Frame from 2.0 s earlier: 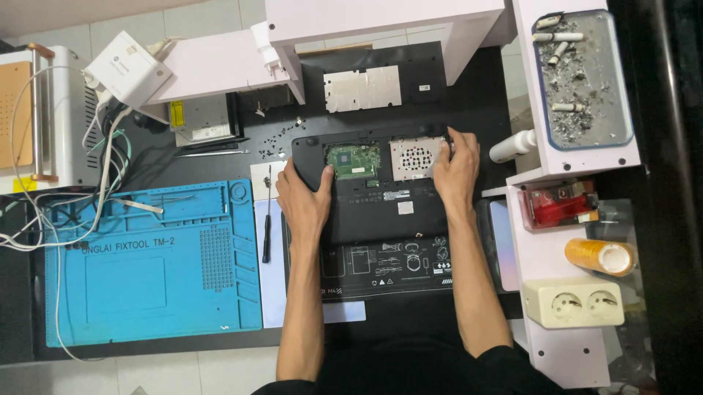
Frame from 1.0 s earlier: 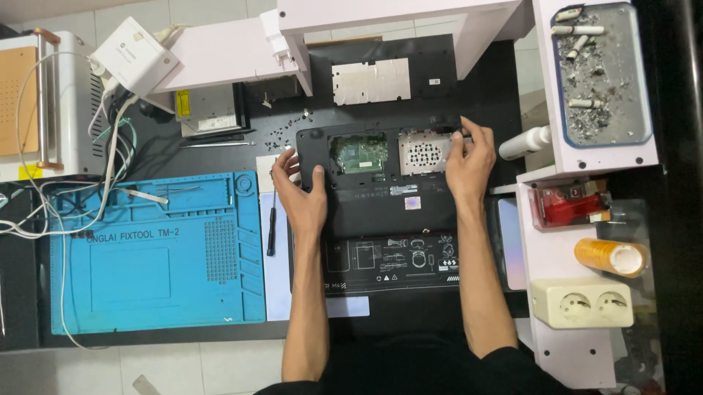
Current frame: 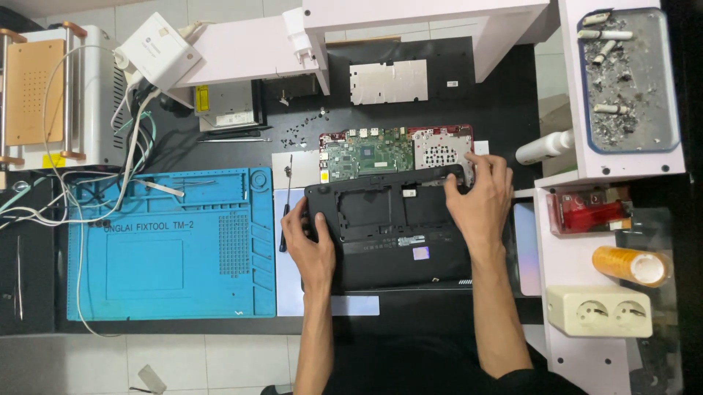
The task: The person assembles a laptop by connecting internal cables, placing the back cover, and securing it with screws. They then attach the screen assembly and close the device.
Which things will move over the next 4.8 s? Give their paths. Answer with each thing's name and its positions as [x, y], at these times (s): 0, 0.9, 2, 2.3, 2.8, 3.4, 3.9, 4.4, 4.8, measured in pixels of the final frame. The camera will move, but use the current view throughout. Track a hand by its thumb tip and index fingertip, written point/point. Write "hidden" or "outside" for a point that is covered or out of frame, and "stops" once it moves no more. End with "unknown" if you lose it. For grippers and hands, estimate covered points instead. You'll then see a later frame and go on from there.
right hand: [453, 177]/[468, 157] [355, 123]/[352, 117] [351, 145]/[342, 138] [346, 146]/[345, 138] [337, 142]/[340, 137] stops

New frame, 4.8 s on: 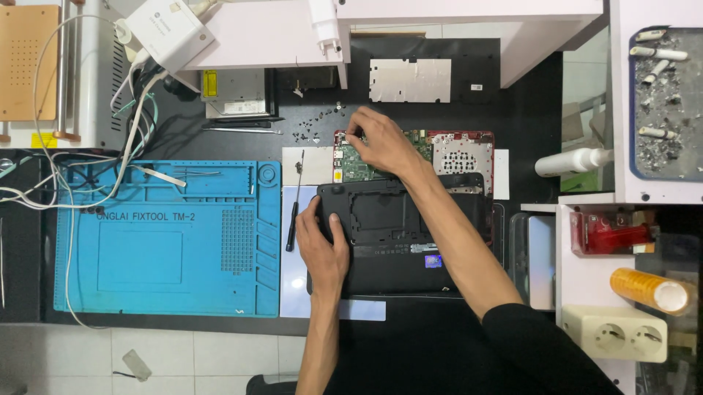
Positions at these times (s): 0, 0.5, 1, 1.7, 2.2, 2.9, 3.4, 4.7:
right hand: [350, 138]/[355, 133] [349, 140]/[356, 135] [348, 140]/[356, 137] [348, 140]/[357, 137] [349, 138]/[357, 134] [347, 143]/[349, 129] [350, 152]/[350, 132] [362, 136]/[351, 130]

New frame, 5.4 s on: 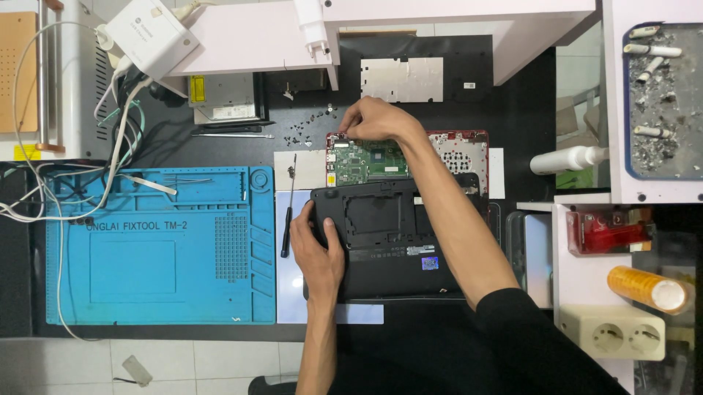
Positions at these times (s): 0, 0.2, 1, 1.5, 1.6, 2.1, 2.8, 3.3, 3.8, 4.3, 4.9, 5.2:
black laptop back cover: [395, 237] [396, 237] [401, 234] [401, 234] [401, 234] [401, 234] [401, 234] [401, 234] [405, 236] [402, 237] [409, 192] [409, 190]
left hand: [328, 221]/[310, 204] [329, 222]/[311, 205] [348, 150]/[348, 135] [348, 150]/[349, 136] [348, 151]/[349, 137] [350, 156]/[355, 140] [350, 161]/[355, 141] [351, 176]/[349, 154] [341, 246]/[318, 225] [322, 237]/[309, 214] [325, 169]/[322, 152] [328, 167]/[325, 151]
right hand: [352, 135]/[345, 131] [353, 135]/[345, 131] [359, 136]/[354, 130] [360, 136]/[354, 130] [360, 136]/[355, 131] [361, 136]/[356, 131] [363, 136]/[357, 131] [380, 142]/[375, 126] [467, 218]/[497, 185] [490, 206]/[498, 190] [494, 164]/[501, 142] [490, 165]/[496, 138]

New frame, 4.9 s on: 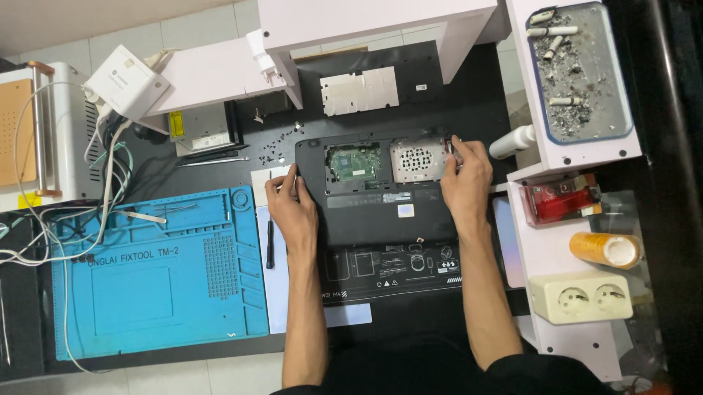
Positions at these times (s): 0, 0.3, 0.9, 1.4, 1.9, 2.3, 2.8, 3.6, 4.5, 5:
black laptop back cover: [377, 191] [377, 189] [375, 186] [372, 186] [363, 176] [372, 174] [373, 174] [380, 180] [372, 178] [373, 182]
left hand: [298, 179]/[294, 164] [301, 177]/[296, 163] [309, 179]/[297, 163] [309, 176]/[289, 162] [293, 174]/[275, 163] [305, 168]/[285, 156] [307, 166]/[289, 153] [314, 169]/[298, 157] [309, 168]/[287, 159] [309, 169]/[289, 156]
right hand: [451, 156]/[454, 136] [449, 158]/[450, 134] [451, 162]/[452, 136] [449, 153]/[450, 128] [438, 152]/[441, 126] [449, 157]/[454, 130] [450, 158]/[455, 131] [451, 165]/[455, 140] [447, 157]/[452, 130] [446, 166]/[451, 137]

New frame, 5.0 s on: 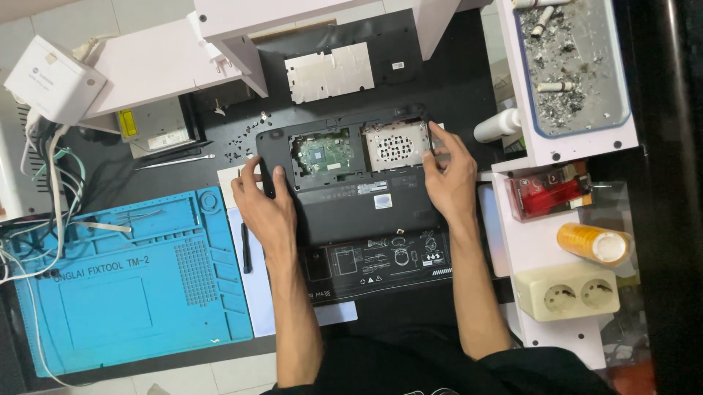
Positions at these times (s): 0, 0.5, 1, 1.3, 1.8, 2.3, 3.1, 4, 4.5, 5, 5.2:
black laptop back cover: [349, 179] [353, 181] [352, 180] [343, 185] [352, 182] [354, 185] [365, 245] [366, 279] [367, 272] [369, 268] [366, 251]
red laptop base with motherboard: [351, 168] [351, 168] [351, 168] [351, 168] [351, 168] [353, 173] [362, 230] [364, 248] [364, 244] [364, 241] [359, 238]
left hand: [278, 170]/[255, 157] [286, 170]/[266, 160] [286, 172]/[258, 163] [276, 168]/[247, 165] [285, 163]/[260, 158] [281, 161]/[259, 159] [263, 280]/[242, 246] [266, 322]/[246, 290] [267, 306]/[243, 282] [264, 304]/[246, 278] [266, 293]/[241, 271]
right hand: [428, 155]/[431, 122] [429, 159]/[432, 128] [423, 149]/[432, 126] [408, 145]/[416, 125] [431, 140]/[434, 117] [425, 135]/[440, 111] [509, 227]/[483, 194] [498, 239]/[466, 206] [497, 240]/[467, 200] [495, 241]/[470, 196] [489, 238]/[475, 199]

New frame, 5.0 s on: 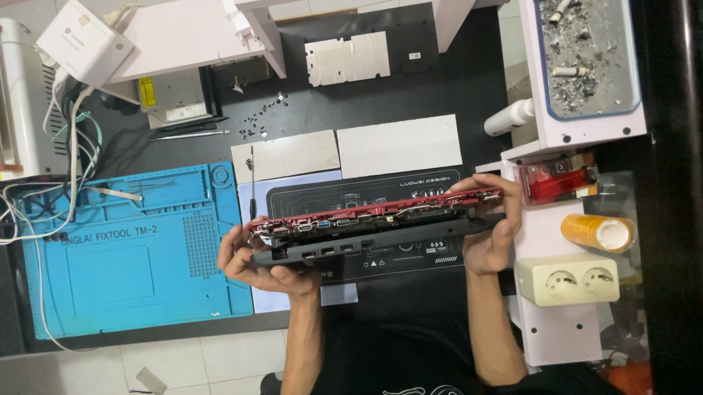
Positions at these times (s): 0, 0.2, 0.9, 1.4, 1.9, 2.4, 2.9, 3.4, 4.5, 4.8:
black laptop back cover: [378, 241] [376, 225] [379, 221] [376, 220] [375, 220] [376, 225] [376, 228] [384, 233] [381, 237] [376, 236]
left hand: [273, 270]/[254, 248] [275, 259]/[249, 241] [252, 245]/[262, 217] [252, 242]/[265, 222] [369, 225]/[354, 201] [439, 230]/[424, 197] [451, 229]/[431, 211] [249, 218]/[285, 218] [231, 231]/[281, 230] [232, 235]/[288, 233]
right hand: [504, 219]/[480, 179] [498, 217]/[485, 182] [503, 206]/[488, 190] [495, 205]/[484, 187] [497, 208]/[481, 189] [502, 215]/[481, 198] [501, 221]/[480, 202] [503, 222]/[483, 204] [345, 251]/[350, 217] [343, 247]/[347, 224]

